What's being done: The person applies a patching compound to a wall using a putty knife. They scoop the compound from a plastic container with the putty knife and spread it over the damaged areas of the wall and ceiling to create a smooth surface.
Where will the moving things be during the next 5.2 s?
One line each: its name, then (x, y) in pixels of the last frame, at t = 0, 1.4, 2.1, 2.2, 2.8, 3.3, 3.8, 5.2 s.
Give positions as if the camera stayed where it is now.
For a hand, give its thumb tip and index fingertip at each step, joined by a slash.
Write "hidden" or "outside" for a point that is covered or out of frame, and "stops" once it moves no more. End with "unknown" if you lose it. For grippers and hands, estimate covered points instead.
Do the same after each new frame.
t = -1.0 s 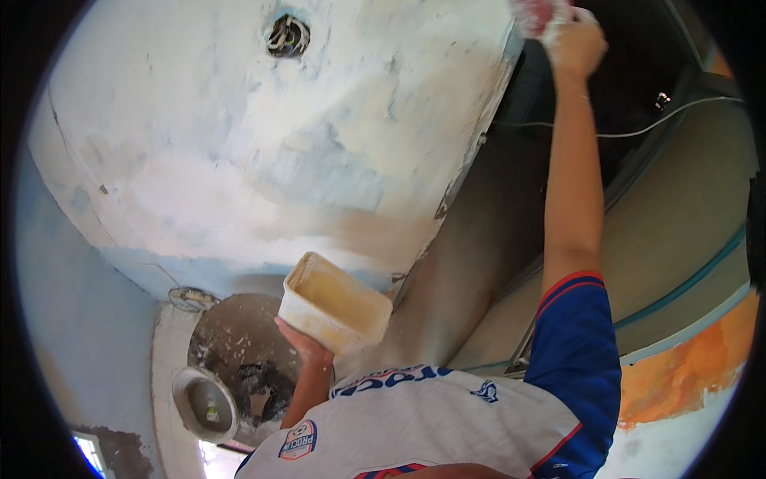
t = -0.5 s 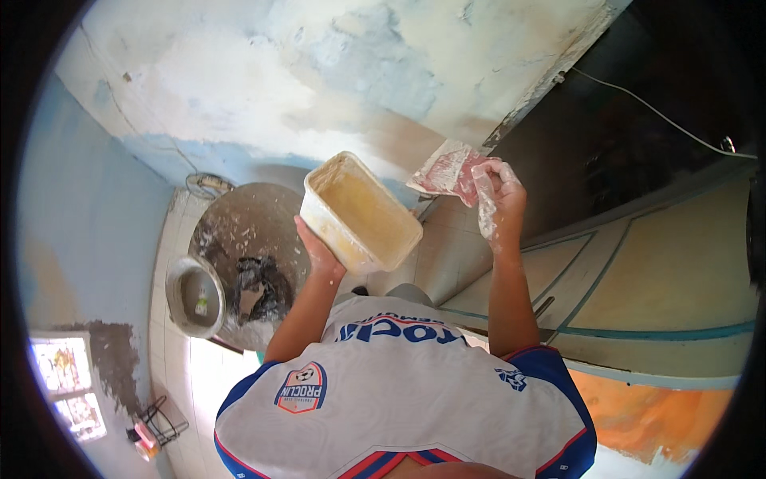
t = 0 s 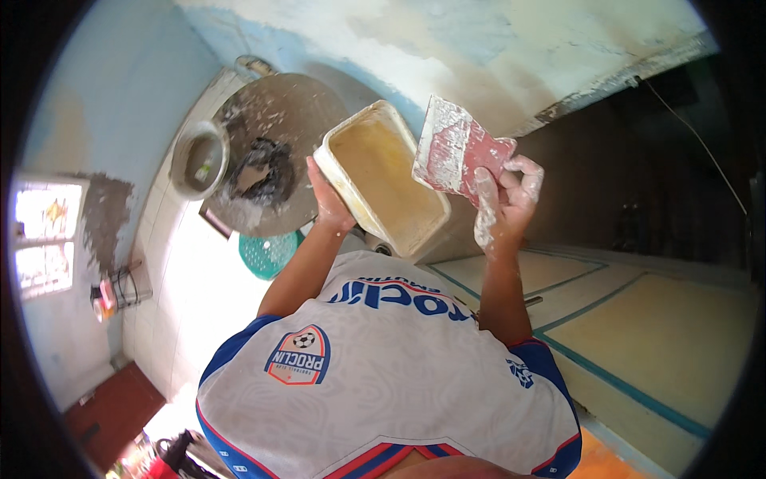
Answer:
rectangular cream plastic container: (381, 178) (204, 312) (167, 278) (158, 271) (113, 252) (107, 202) (124, 136) (230, 70)
red plastic putty scraper: (461, 148) (176, 328) (140, 293) (127, 288) (87, 266) (78, 211) (94, 136) (236, 68)
left hand: (311, 156)/(353, 136) (178, 325)/(190, 298) (145, 290)/(158, 267) (138, 283)/(153, 261) (102, 259)/(111, 243) (95, 207)/(105, 191) (109, 135)/(126, 125) (231, 73)/(240, 82)
right hand: (482, 170)/(505, 160) (187, 330)/(185, 317) (146, 303)/(147, 288) (133, 295)/(134, 281) (87, 265)/(88, 256) (79, 213)/(81, 204) (94, 143)/(98, 133) (222, 82)/(256, 50)

